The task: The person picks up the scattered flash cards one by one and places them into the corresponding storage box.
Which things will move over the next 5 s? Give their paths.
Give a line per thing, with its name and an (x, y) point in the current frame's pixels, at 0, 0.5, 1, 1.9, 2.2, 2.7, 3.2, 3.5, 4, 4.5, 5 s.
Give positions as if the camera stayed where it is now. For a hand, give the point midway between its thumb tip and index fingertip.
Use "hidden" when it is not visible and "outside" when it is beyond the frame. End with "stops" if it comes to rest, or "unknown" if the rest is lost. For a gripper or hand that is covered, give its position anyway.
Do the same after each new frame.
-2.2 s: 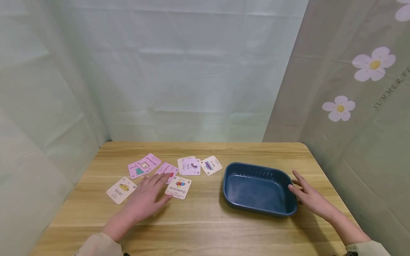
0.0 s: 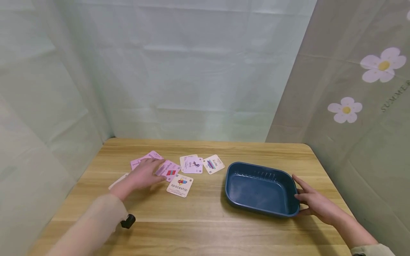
left hand: (158, 169) (160, 168) (161, 168) (162, 168) (162, 168) (159, 168) (156, 164) (155, 164) (153, 165) (152, 162) (160, 161)

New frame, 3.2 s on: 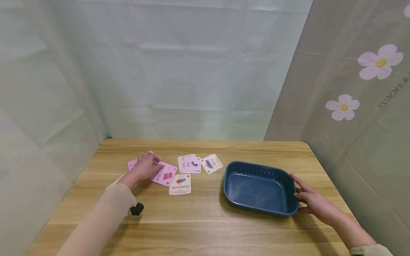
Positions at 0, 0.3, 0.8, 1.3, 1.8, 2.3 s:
pink English book flash card: (165, 174) (164, 174) (163, 174) (164, 171) (172, 170) (182, 169)
left hand: (154, 164) (153, 165) (151, 165) (150, 162) (157, 161) (168, 161)

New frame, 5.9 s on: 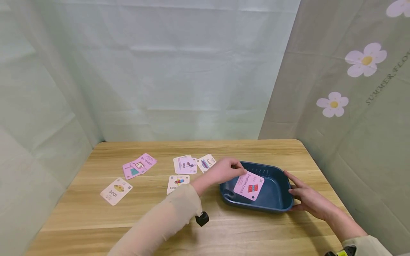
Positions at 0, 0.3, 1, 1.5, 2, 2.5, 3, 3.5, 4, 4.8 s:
pink English book flash card: (249, 185) (253, 189) (253, 192) (252, 194) stops
left hand: (239, 174) (243, 176) (245, 182) (244, 183) (240, 183) (244, 180) (247, 178) (245, 172) (228, 167) (201, 162)

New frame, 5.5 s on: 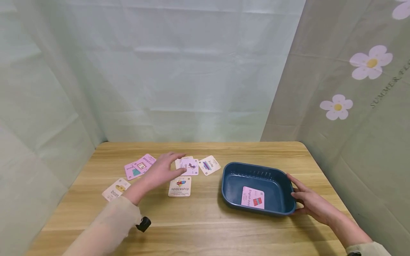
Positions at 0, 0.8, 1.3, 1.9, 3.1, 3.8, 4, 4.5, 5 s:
cream spaceship flash card: (180, 186) (180, 186) (180, 186) (180, 186) (179, 187) (177, 185) (178, 183) (180, 180) (184, 178)
left hand: (179, 162) (172, 177) (166, 182) (166, 184) (164, 182) (163, 179) (163, 177) (166, 174) (168, 172)

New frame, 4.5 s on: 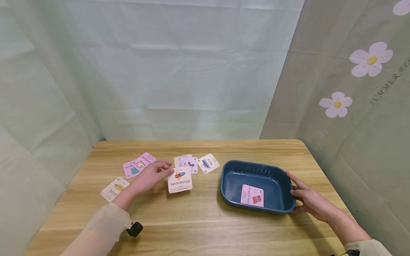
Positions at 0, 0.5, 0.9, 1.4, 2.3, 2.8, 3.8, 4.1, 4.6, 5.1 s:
cream spaceship flash card: (179, 179) (183, 177) (186, 177) (189, 177) (198, 174) (202, 172) (214, 170) (216, 170) (221, 170) (225, 170)
left hand: (165, 173) (167, 171) (170, 171) (174, 170) (182, 166) (187, 165) (199, 163) (202, 163) (206, 162) (211, 162)

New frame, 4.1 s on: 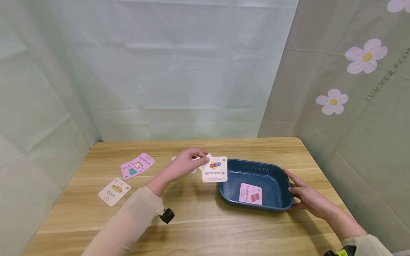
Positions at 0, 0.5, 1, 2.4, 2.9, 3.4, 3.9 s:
cream spaceship flash card: (215, 169) (219, 169) (223, 169) (238, 172) (242, 176) (247, 179) (247, 182)
left hand: (200, 162) (204, 161) (209, 161) (224, 163) (230, 167) (236, 171) (237, 174)

